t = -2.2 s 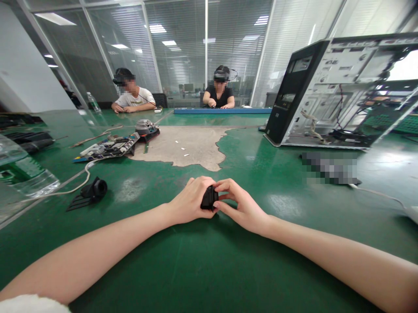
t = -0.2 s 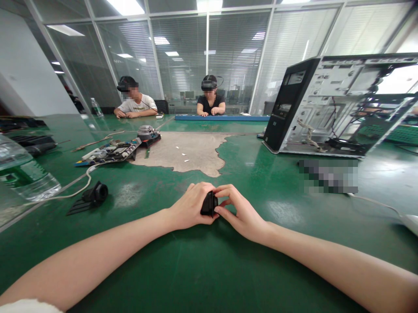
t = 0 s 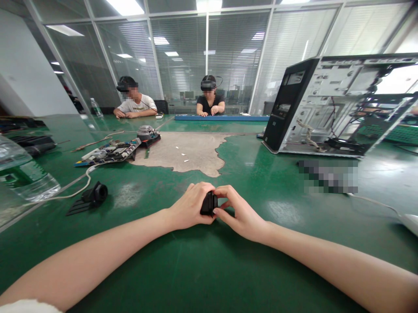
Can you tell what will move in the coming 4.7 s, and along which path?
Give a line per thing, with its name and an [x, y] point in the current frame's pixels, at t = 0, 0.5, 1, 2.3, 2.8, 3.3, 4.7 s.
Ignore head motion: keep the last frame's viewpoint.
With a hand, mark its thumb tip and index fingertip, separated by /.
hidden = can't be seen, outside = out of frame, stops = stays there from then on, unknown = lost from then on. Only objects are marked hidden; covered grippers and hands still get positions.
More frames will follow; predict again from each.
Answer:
right hand: [217, 211]/[213, 197] [217, 210]/[213, 196] [218, 209]/[214, 196] [217, 212]/[213, 197] [218, 212]/[213, 196] [217, 210]/[213, 196] [220, 202]/[214, 190]

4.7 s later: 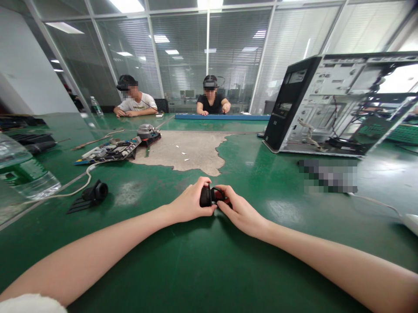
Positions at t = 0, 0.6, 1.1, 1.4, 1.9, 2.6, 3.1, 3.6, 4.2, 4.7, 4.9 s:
black plastic housing with round collar: [208, 197] [118, 245] [91, 238] [191, 197] [215, 199] stops
right hand: [220, 201]/[215, 189] [122, 254]/[131, 232] [94, 241]/[96, 233] [196, 200]/[191, 191] [220, 198]/[220, 193] [220, 203]/[221, 193] [219, 203]/[220, 193] [219, 204]/[222, 194] [219, 205]/[223, 193] [218, 201]/[221, 192] [219, 205]/[224, 193]

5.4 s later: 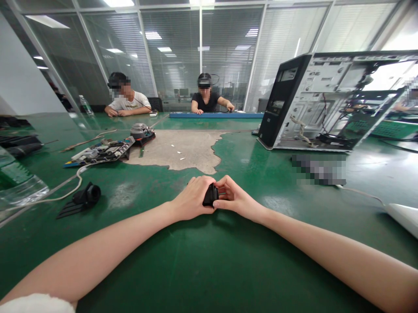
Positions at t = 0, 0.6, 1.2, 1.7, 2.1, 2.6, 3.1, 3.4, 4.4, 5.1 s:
right hand: [215, 205]/[219, 191] [215, 202]/[218, 190] [215, 204]/[218, 191] [215, 201]/[217, 188] [216, 198]/[219, 189] stops

